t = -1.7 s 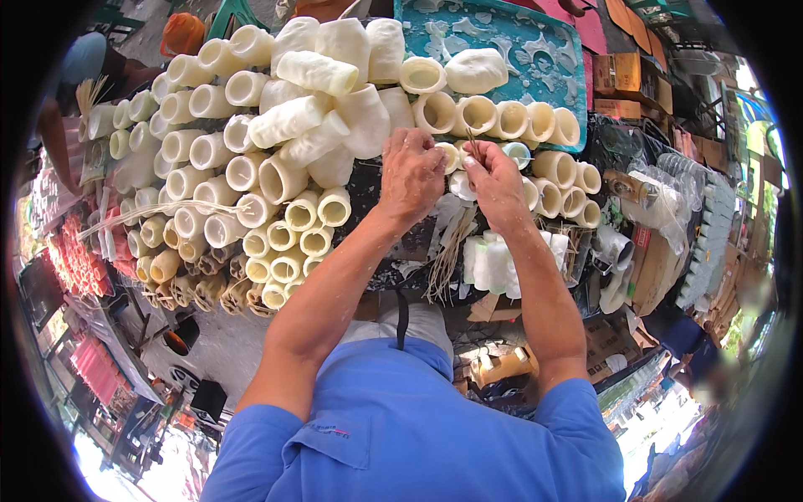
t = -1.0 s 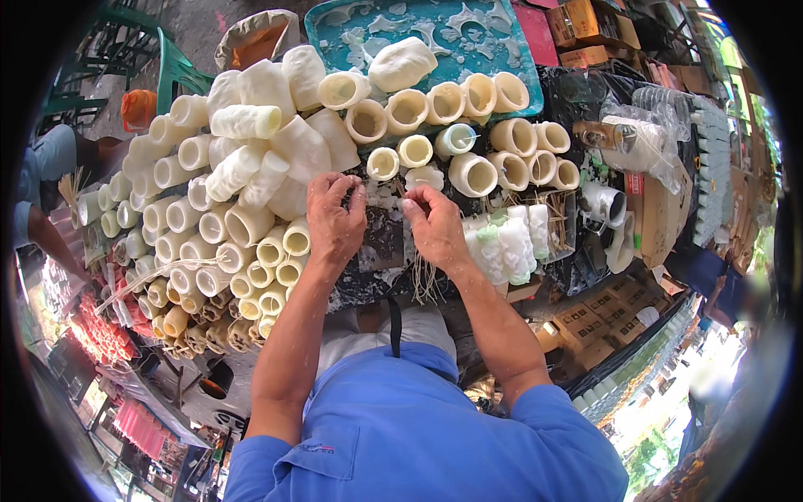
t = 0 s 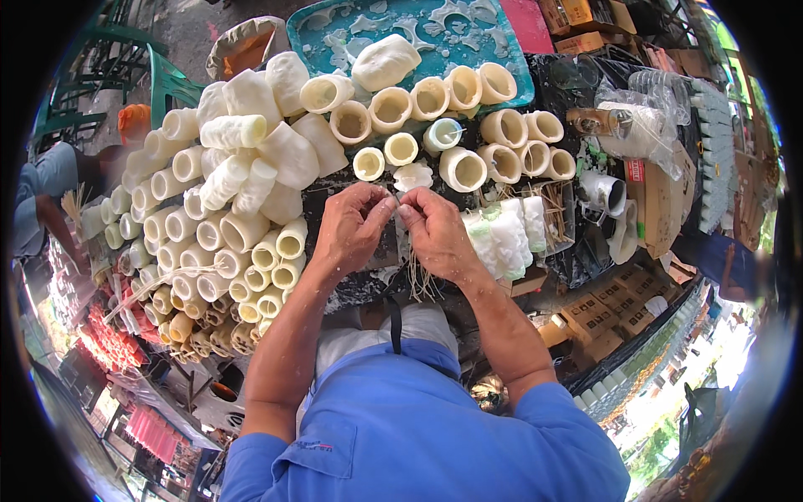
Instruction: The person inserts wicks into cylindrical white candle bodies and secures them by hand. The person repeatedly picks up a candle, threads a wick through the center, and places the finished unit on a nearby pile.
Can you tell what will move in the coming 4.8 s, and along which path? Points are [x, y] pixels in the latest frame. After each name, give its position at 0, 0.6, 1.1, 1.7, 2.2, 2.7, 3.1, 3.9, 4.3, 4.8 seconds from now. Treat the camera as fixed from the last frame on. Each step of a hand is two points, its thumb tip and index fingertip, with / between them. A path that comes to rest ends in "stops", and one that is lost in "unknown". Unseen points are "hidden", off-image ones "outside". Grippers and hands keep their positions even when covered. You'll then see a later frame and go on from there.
thin wick needle: [395, 205] hidden hidden [410, 148] [416, 152] hidden hidden hidden hidden hidden
left hand: [390, 204]/[385, 203] [392, 141]/[392, 134] [392, 145]/[395, 134] [395, 138]/[396, 131] [384, 146]/[388, 131] [340, 194]/[336, 178] [352, 193]/[348, 177] [377, 273]/[367, 254] [374, 303]/[364, 282] [275, 372]/[266, 360]
right hand: [403, 208]/[406, 204] [420, 153]/[424, 152] [411, 151]/[422, 148] [414, 151]/[423, 151] [421, 158]/[433, 144] [430, 208]/[430, 200] [403, 218]/[403, 209] [392, 257]/[388, 248] [386, 251]/[382, 243] [360, 251]/[355, 234]

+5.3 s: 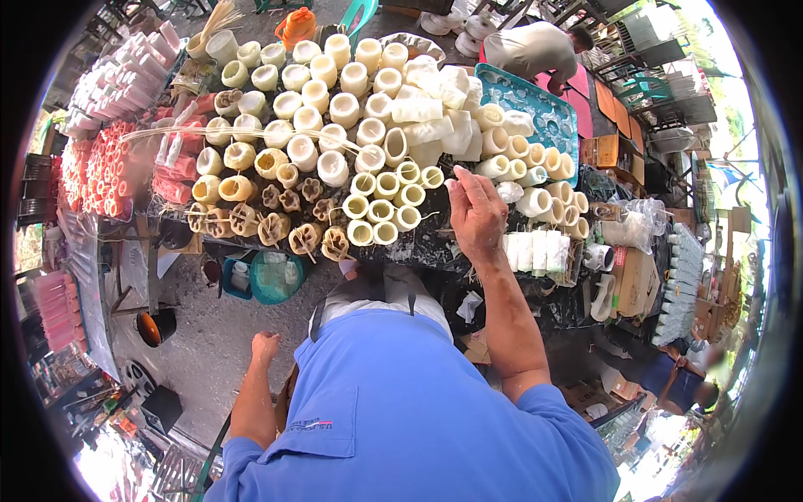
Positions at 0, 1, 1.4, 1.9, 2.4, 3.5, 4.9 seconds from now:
left hand: [277, 335]/[272, 335] [277, 320]/[273, 318] [286, 325]/[282, 324] [285, 322]/[282, 322] [286, 323]/[281, 322] [289, 322]/[283, 321] [298, 334]/[293, 335]
right hand: [453, 182]/[456, 167] [415, 192]/[418, 179] [397, 238]/[395, 225] [383, 230]/[381, 213] [386, 214]/[385, 204] [425, 242]/[419, 241] [477, 254]/[479, 246]

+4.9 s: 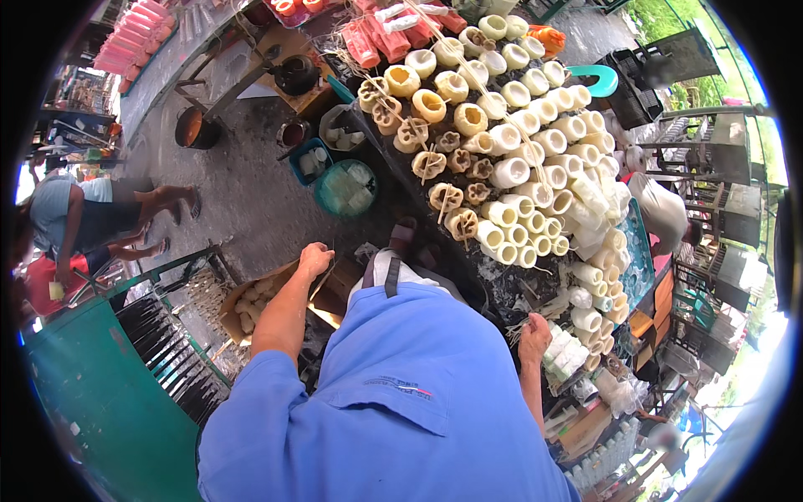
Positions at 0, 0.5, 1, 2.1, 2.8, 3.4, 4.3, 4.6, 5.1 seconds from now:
white cylindrical candle mold: [591, 194] [591, 194] [591, 194] [591, 194] [621, 266] [538, 312] [552, 327] [551, 328] [548, 319]
left hand: [333, 253]/[325, 249] [324, 239]/[320, 232] [350, 201]/[349, 197] [304, 242]/[296, 235] [517, 269]/[534, 243] [521, 316]/[530, 301] [535, 333]/[549, 320] [532, 337]/[545, 322] [535, 329]/[538, 316]
right hand: [527, 319]/[532, 314] [505, 331]/[507, 330] [490, 338]/[496, 333] [556, 271]/[558, 276] [613, 275]/[621, 279] [532, 310]/[531, 312] [572, 319]/[569, 317] [568, 323]/[564, 320] [563, 332]/[562, 331]

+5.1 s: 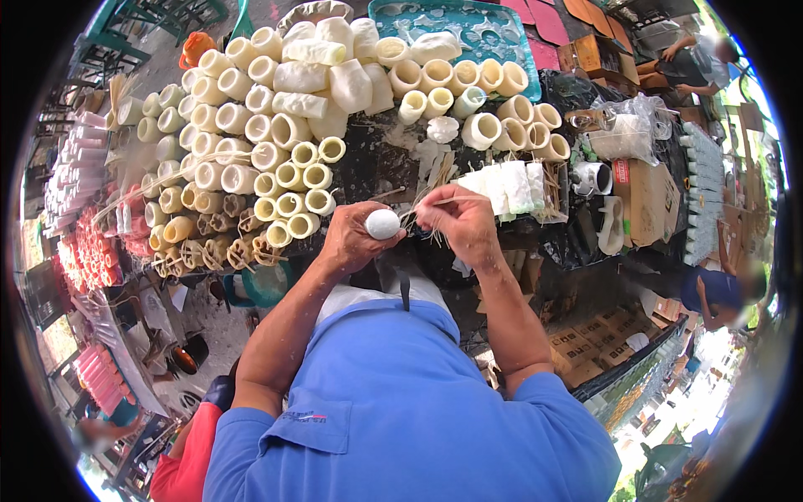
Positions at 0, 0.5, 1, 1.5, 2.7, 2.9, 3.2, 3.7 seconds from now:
white cylindrical candle mold: [383, 225] [379, 229] [376, 230] [376, 228] [378, 232] [384, 230] [375, 207] [365, 189]
long white wick string: [445, 201] [465, 244] [445, 272] [431, 273] [415, 270] [412, 268] [408, 194] [402, 205]
left hand: [402, 237]/[392, 222] [395, 241]/[388, 225] [389, 238]/[380, 219] [393, 234]/[379, 211] [391, 239]/[381, 217] [397, 237]/[385, 216] [394, 217]/[370, 195] [391, 218]/[357, 182]
right hand: [422, 208]/[421, 208] [397, 229]/[397, 222] [382, 233]/[382, 227] [384, 230]/[386, 220] [389, 235]/[387, 228] [390, 230]/[387, 220] [438, 201]/[439, 168] [442, 184]/[459, 140]

